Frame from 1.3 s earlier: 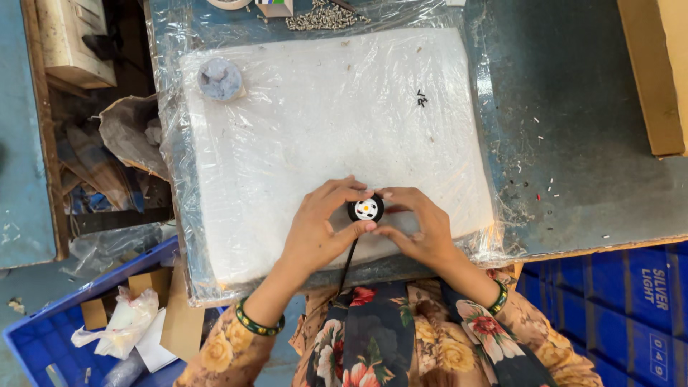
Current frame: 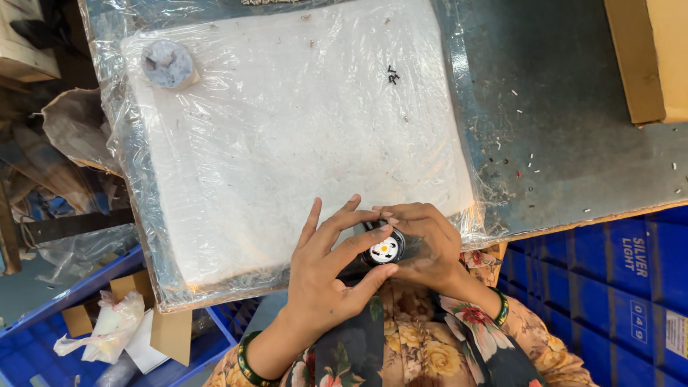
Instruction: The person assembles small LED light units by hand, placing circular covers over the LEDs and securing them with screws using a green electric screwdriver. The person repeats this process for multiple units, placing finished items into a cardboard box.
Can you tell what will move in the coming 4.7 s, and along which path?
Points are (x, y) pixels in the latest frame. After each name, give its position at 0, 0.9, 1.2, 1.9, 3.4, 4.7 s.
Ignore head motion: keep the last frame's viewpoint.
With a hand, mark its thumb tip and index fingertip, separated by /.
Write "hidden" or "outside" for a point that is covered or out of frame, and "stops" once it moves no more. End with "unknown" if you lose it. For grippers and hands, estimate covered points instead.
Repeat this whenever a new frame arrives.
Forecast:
round black LED light unit with cable: (384, 248) (374, 254) (384, 258) (385, 259) (375, 248) (380, 226)
left hand: (393, 272)/(388, 234) (379, 276)/(379, 237) (390, 283)/(389, 244) (393, 281)/(388, 243) (384, 268)/(376, 228) (372, 239)/(396, 216)
right hand: (374, 267)/(393, 222) (376, 275)/(388, 231) (382, 272)/(394, 232) (378, 274)/(390, 232) (381, 270)/(389, 222) (378, 240)/(386, 199)

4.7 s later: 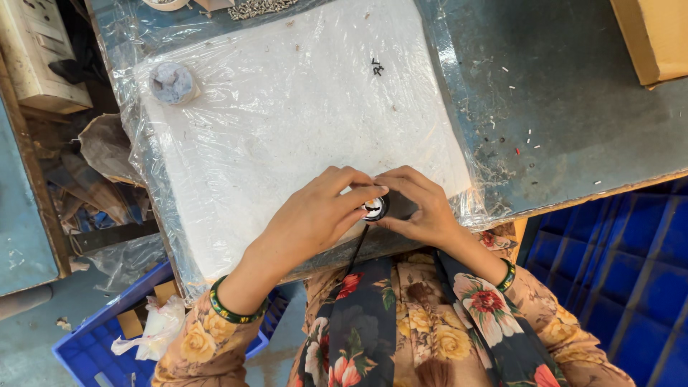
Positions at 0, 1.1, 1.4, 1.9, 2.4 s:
left hand: (364, 220)/(383, 194) (361, 219)/(376, 190) (362, 219)/(375, 191) (366, 223)/(375, 182) (373, 223)/(376, 188)

